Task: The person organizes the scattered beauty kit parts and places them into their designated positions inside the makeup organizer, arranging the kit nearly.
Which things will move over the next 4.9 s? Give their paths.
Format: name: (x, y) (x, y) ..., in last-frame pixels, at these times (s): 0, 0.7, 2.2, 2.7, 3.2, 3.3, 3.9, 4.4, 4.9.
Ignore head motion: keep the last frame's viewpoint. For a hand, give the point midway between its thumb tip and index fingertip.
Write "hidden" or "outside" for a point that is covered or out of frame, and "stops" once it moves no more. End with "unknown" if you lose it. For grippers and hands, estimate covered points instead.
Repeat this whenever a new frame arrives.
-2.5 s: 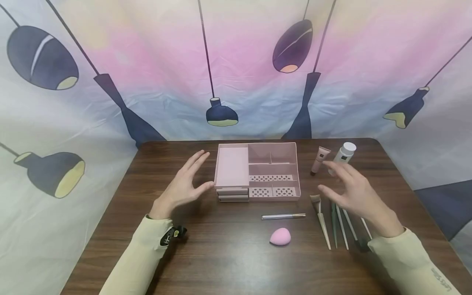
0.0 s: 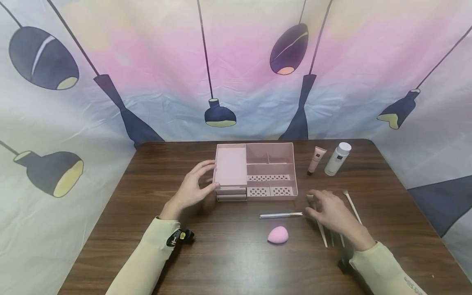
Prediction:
cream-handled angled makeup brush: (319, 222) (321, 222) (322, 219) (319, 210) (312, 203) (310, 201) (297, 189) (290, 181) (276, 174)
right hand: (303, 202) (305, 204) (308, 203) (307, 195) (301, 187) (299, 186) (285, 175) (279, 168) (266, 160)

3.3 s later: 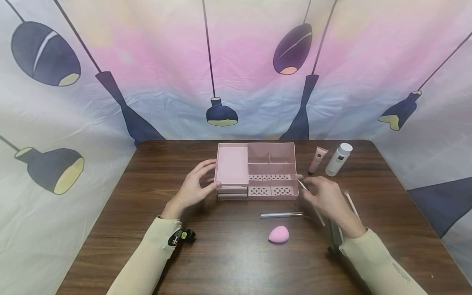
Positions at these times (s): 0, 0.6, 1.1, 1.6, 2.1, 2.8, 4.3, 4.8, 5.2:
cream-handled angled makeup brush: (311, 201) (298, 189) (291, 181) (278, 174) (269, 168) (256, 162) (232, 161) (226, 164) (226, 165)
right hand: (300, 185) (286, 175) (280, 168) (268, 160) (258, 155) (244, 149) (222, 146) (218, 147) (218, 149)

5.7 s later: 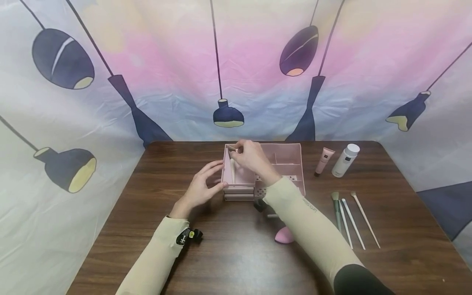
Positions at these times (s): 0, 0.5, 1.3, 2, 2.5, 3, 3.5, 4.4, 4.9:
right hand: (227, 150) (237, 150) (258, 156) (275, 161) (284, 165) (295, 170) (304, 174) (317, 182) (321, 187)

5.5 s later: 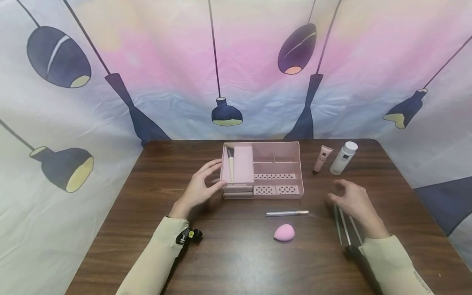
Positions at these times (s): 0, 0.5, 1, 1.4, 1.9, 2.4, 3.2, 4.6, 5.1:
green-handled makeup brush: (337, 217) (337, 217) (334, 218) (335, 218) (333, 218) (333, 219) (334, 212) (314, 192) (300, 182)
right hand: (326, 189) (327, 194) (326, 200) (325, 202) (324, 203) (323, 203) (321, 193) (299, 168) (284, 161)

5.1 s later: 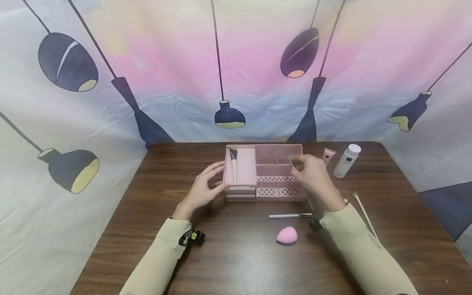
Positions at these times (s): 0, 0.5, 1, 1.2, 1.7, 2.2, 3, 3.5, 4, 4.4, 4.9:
green-handled makeup brush: (302, 184) (289, 179) (276, 175) (270, 173) (259, 172) (253, 172) (238, 169) stops
right hand: (287, 163) (274, 160) (261, 156) (255, 154) (244, 155) (238, 153) (232, 154) (232, 155) (237, 153) (245, 153) (256, 156)

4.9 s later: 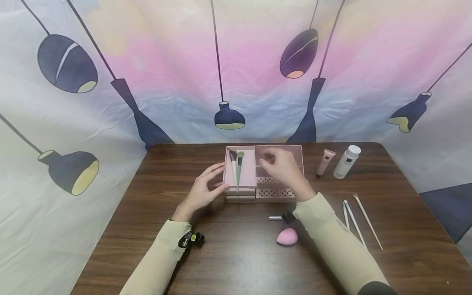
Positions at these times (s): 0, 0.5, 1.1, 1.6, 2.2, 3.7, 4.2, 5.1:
right hand: (256, 157) (268, 159) (284, 163) (297, 166) (314, 173) (339, 184) (350, 189) (358, 203)

